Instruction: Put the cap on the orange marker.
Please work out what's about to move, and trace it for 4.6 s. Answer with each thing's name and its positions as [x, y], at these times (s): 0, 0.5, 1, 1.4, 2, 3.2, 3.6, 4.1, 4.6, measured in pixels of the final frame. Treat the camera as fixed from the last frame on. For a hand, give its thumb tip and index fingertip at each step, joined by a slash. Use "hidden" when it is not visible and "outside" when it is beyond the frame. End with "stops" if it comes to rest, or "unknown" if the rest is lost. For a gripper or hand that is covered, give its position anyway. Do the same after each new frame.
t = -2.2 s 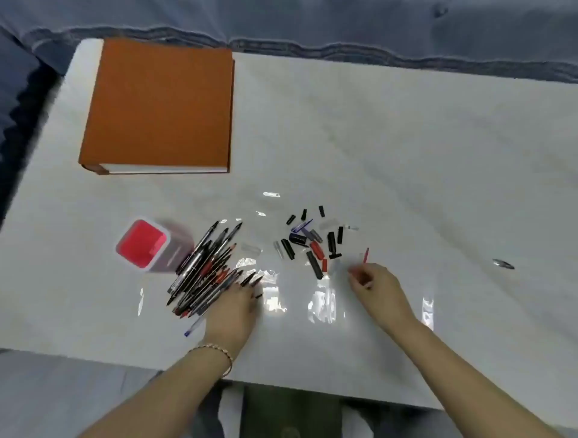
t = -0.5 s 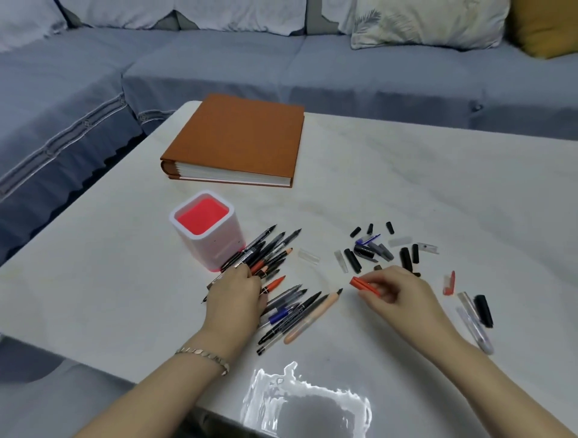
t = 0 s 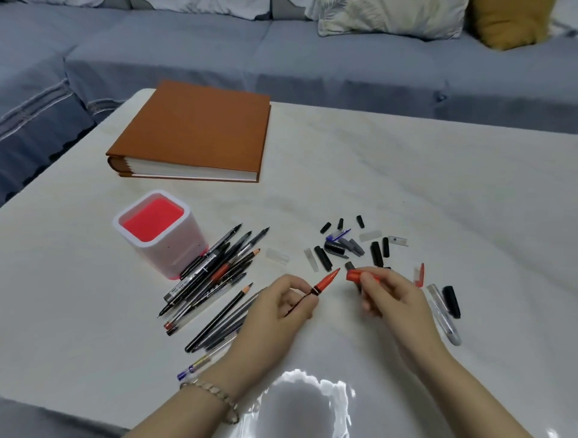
orange double-ended marker: [305, 297] [322, 304] [328, 300] [361, 301] [291, 277] [299, 263] [303, 262] [320, 277] [330, 258]
large orange marker cap: [359, 275] [390, 281] [398, 279] [394, 300] [283, 235] [256, 246] [259, 245] [276, 259] [304, 225]
small orange marker cap: [373, 279] [373, 279] [373, 279] [373, 279] [372, 280] [363, 282] [357, 282] [365, 293] [354, 285]
left hand: [316, 296]/[315, 296] [345, 302]/[347, 296] [350, 299]/[354, 291] [368, 295]/[368, 303] [294, 254]/[305, 256] [287, 245]/[294, 242] [296, 245]/[303, 243] [321, 268]/[319, 261] [333, 247]/[338, 242]
right hand: [359, 274]/[348, 272] [387, 275]/[375, 276] [400, 275]/[382, 275] [387, 303]/[376, 294] [371, 271]/[359, 256] [353, 285]/[347, 273] [348, 285]/[340, 276] [358, 292]/[348, 300] [341, 289]/[337, 297]

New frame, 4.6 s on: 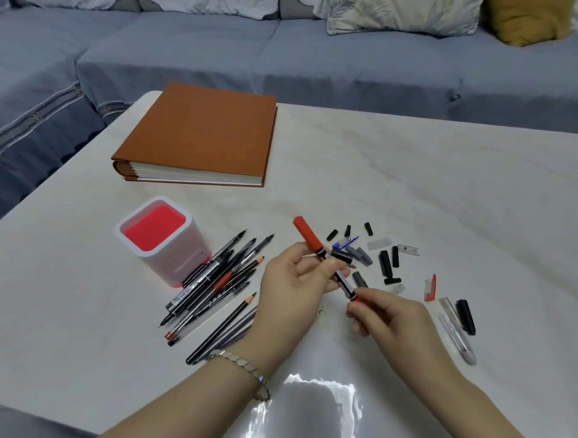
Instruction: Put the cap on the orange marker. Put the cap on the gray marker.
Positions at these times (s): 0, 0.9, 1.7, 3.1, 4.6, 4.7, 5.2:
orange double-ended marker: [334, 270] [293, 231] stops
large orange marker cap: [307, 234] [276, 211] stops
small orange marker cap: [359, 300] [310, 252] stops
orange-red gel pen: [216, 288] [225, 280] [336, 287] [344, 311] [320, 257] stops
clear pen cap with red clip: [431, 288] [431, 288] [420, 265] [372, 296] [333, 232] stops
gray marker pen: hidden hidden hidden hidden [299, 237] [315, 266] [328, 290]
dark gray marker cap: [359, 280] [359, 280] [359, 280] [359, 280] [379, 272] [388, 272] [407, 279]
left hand: [336, 259]/[341, 256] [222, 280]/[210, 280] [344, 286]/[347, 284] [333, 319]/[346, 323] [305, 236]/[312, 231] [324, 269]/[332, 265] [337, 296]/[344, 281]
right hand: [345, 304]/[341, 313] [348, 258]/[341, 254] [415, 266]/[411, 269] [361, 307]/[358, 290] [386, 275]/[375, 269] [396, 271]/[385, 269] [420, 276]/[404, 277]

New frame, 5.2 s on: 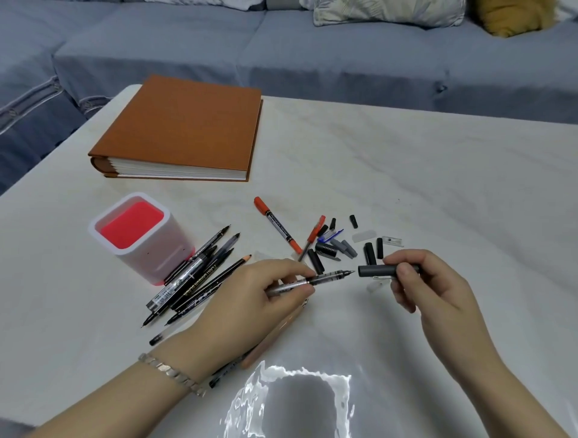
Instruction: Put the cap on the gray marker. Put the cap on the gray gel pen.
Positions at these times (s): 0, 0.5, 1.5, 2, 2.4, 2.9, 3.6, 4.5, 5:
gray marker pen: [303, 284] [302, 299] [251, 233] [297, 242] stops
dark gray marker cap: [383, 270] [345, 292] [259, 216] [306, 221] stops
gray gel pen: hidden hidden hidden hidden [245, 305] [205, 267] [217, 294] [292, 296] [291, 298]
frosted pen cap: [267, 259] [267, 259] [320, 256] [334, 277] [308, 298] [264, 313] [253, 299] [359, 261] [362, 273]
left hand: [316, 289]/[323, 274] [317, 299]/[318, 307] [246, 248]/[260, 233] [262, 303]/[247, 299] [250, 303]/[237, 301] [210, 269]/[208, 283] [219, 304]/[214, 315] [297, 291]/[317, 283] [305, 297]/[316, 288]
right hand: [398, 267]/[381, 268] [349, 295]/[332, 283] [326, 262]/[333, 265] [330, 283]/[331, 284] [303, 293]/[307, 309] [257, 326]/[255, 331] [248, 306]/[244, 312] [363, 250]/[349, 245] [357, 268]/[352, 264]

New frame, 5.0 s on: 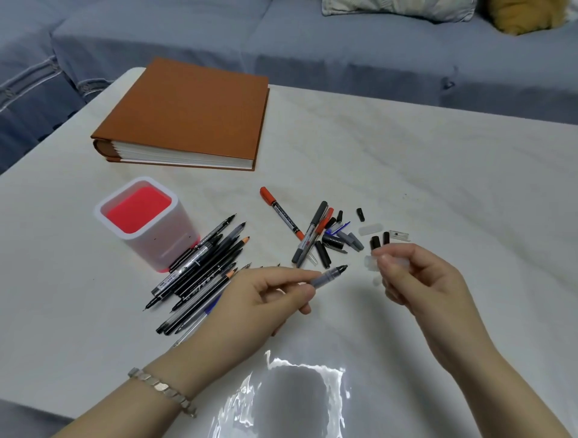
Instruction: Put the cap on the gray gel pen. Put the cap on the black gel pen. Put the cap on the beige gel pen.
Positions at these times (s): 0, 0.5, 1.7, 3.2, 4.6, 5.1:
gray gel pen: [307, 286] [324, 300] [274, 221] [309, 224] stops
frosted pen cap: [381, 263] [365, 289] [277, 210] [317, 199] stops
black pencil: hidden hidden hidden [254, 280] [344, 310] [284, 248]
clear tapered pencil cap: [312, 256] [312, 256] [335, 266] [289, 287] [360, 303] [298, 228]
left hand: [318, 287]/[331, 278] [323, 309]/[335, 296] [276, 234]/[282, 236] [261, 281]/[261, 284] [329, 304]/[340, 301] [264, 252]/[273, 234]
right hand: [372, 259]/[367, 255] [348, 286]/[341, 290] [337, 262]/[340, 266] [287, 289]/[288, 295] [350, 304]/[341, 299] [440, 314]/[429, 299]

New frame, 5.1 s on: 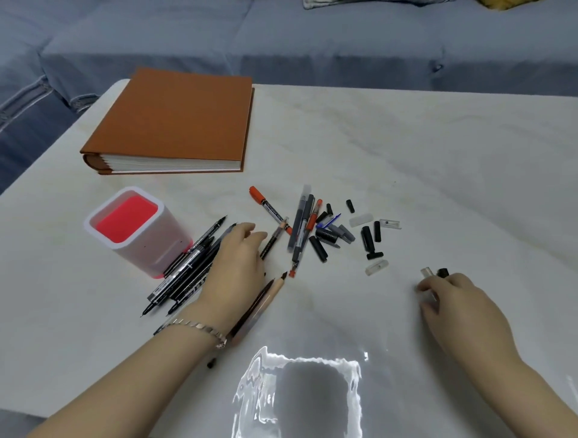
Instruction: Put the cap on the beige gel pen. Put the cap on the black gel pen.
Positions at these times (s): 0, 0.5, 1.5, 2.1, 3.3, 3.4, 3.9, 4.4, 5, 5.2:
black pencil: [269, 246] [256, 250] stops
beige pen: [259, 309] [262, 299] [286, 297] [311, 317] [330, 301] stops
long clear pen cap: hidden [358, 290] [353, 288] [327, 314] [365, 300] stops
black gel pen with clear barrel: hidden hidden hidden hidden [281, 274] [291, 274] [294, 290] [298, 292] [318, 295] [314, 302]
short clear pen cap: [377, 267] [377, 267] [377, 267] [377, 267] [369, 268] [370, 268] [354, 274] [356, 275] [345, 290] [338, 296]
left hand: [253, 251]/[261, 232] [260, 298]/[250, 302] [289, 305]/[296, 288] [315, 309]/[307, 338] [280, 278]/[280, 282] [287, 282]/[289, 283] [302, 297]/[304, 294] [302, 300]/[304, 287] [307, 297]/[312, 302] [303, 304]/[307, 311]
right hand: [432, 299]/[421, 285] [354, 296]/[342, 280] [329, 301]/[329, 287] [306, 320]/[303, 313] [377, 271]/[374, 268] [374, 277]/[375, 267] [361, 270]/[344, 274] [365, 272]/[345, 280] [348, 282]/[334, 282] [336, 294]/[325, 289]

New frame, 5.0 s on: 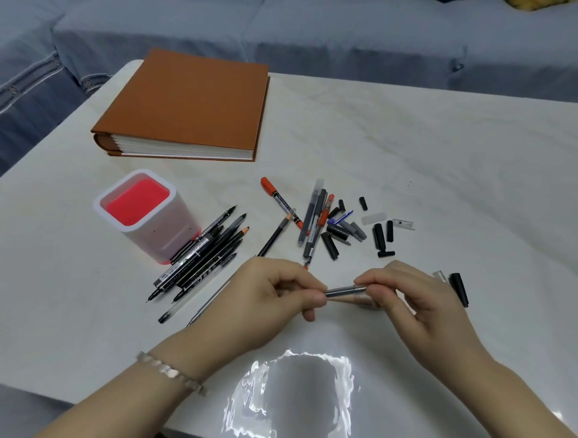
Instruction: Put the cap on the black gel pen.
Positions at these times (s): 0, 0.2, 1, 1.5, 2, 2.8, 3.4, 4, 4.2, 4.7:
black gel pen with clear barrel: [332, 293] [326, 299] [320, 313] [331, 312] stops
short clear pen cap: [363, 289] [354, 295] [369, 306] [375, 312] stops
black double-ended marker: hidden hidden [255, 282] [269, 272] [294, 265] [326, 288] [298, 270] [323, 280] [327, 281] [333, 282]
black marker cap: [379, 237] [379, 237] [379, 237] [381, 234] [371, 244] [348, 287] [396, 268] [404, 272] [404, 272] hidden
black tapered marker cap: [459, 289] [459, 289] [459, 289] [459, 289] [459, 289] [459, 289] [454, 284] [452, 282] [422, 264] [379, 278]
left hand: [321, 294]/[328, 300] [316, 301]/[321, 308] [253, 279]/[243, 284] [277, 257]/[282, 251] [298, 272]/[306, 262] [333, 289]/[336, 282] [304, 262]/[309, 257] [336, 276]/[343, 267] [336, 280]/[345, 272] [346, 285]/[352, 276]
right hand: [369, 281]/[351, 281] [353, 292]/[340, 287] [359, 310]/[357, 318] [376, 233]/[385, 227] [380, 236]/[364, 246] [359, 287]/[339, 281] [389, 266]/[379, 259] [450, 274]/[458, 286] [415, 265]/[413, 262] [365, 279]/[355, 277]

